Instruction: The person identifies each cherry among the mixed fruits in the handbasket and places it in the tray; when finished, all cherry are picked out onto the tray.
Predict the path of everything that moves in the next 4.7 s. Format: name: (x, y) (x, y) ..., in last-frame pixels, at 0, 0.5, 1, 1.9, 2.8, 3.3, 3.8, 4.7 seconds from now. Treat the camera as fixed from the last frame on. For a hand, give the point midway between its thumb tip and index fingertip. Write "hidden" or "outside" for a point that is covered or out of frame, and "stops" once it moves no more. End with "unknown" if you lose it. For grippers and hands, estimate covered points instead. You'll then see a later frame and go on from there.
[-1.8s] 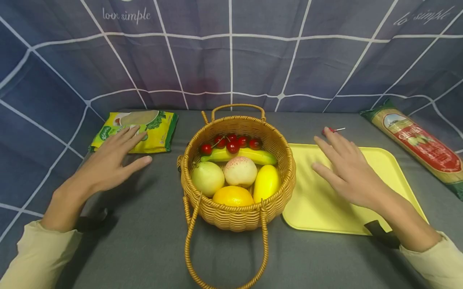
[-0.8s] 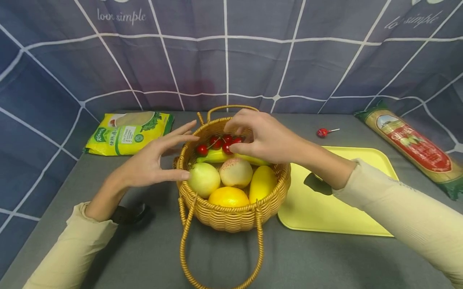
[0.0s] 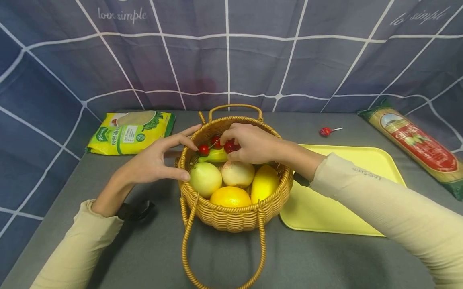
red cherry: (230, 147) (231, 149) (230, 151) (252, 139) (330, 177) (330, 187) (329, 188) hidden
right hand: (223, 151) (223, 156) (220, 158) (245, 143) (326, 180) (327, 191) (327, 191) (294, 162)

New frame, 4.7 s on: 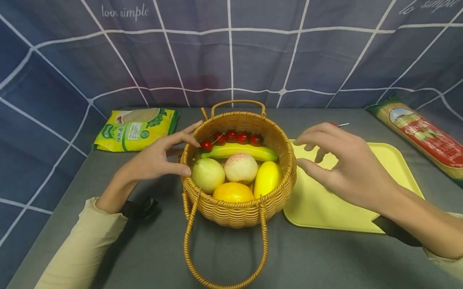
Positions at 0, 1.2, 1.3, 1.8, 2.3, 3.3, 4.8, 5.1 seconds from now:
red cherry: (255, 140) hidden hidden hidden hidden (238, 141) (349, 170) (352, 178)
right hand: (296, 157) (236, 147) (235, 148) (235, 141) (237, 147) (228, 144) (350, 166) (350, 175)

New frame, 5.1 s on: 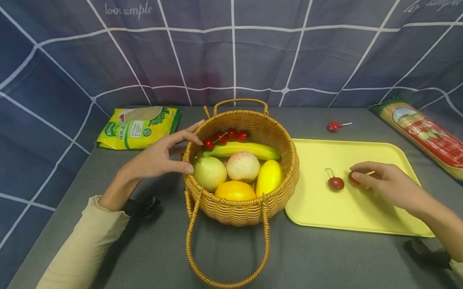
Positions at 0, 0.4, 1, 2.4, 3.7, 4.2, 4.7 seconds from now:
right hand: (353, 175) (351, 177) (361, 173) (239, 137) (230, 147) (229, 148) (232, 151)

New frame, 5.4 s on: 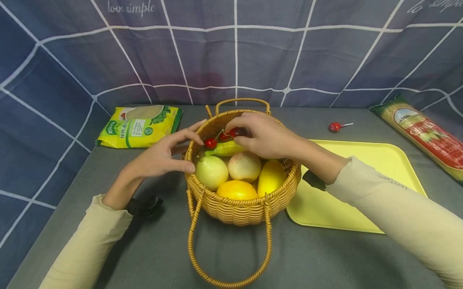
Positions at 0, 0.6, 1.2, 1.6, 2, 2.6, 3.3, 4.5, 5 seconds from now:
red cherry: (236, 132) (277, 135) (347, 153) (359, 177) (360, 188) (359, 193) (362, 190) hidden hidden
right hand: (229, 137) (270, 140) (339, 158) (353, 179) (357, 190) (356, 195) (355, 182) (225, 151) (214, 149)

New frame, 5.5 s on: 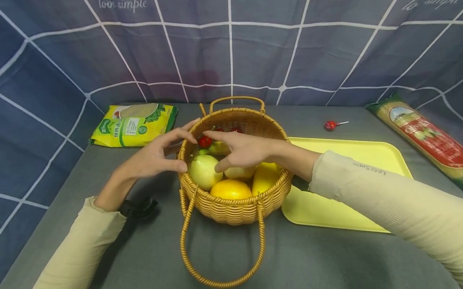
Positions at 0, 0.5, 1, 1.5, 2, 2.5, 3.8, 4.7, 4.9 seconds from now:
red cherry: (205, 142) (205, 142) (213, 142) (220, 152) (219, 153) (220, 155) (308, 151) (345, 171) (346, 172)
right hand: (206, 150) (204, 150) (208, 134) (212, 155) (210, 157) (214, 159) (302, 155) (343, 175) (344, 176)

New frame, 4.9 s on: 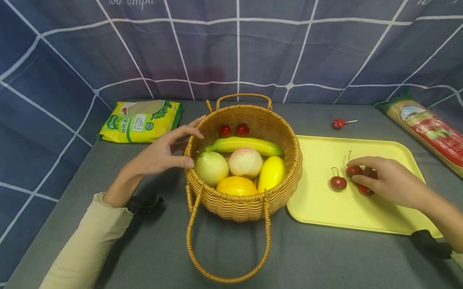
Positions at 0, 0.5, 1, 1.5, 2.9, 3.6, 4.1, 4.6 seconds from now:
right hand: (351, 176) (351, 175) (349, 160) (307, 152) (228, 141) stops

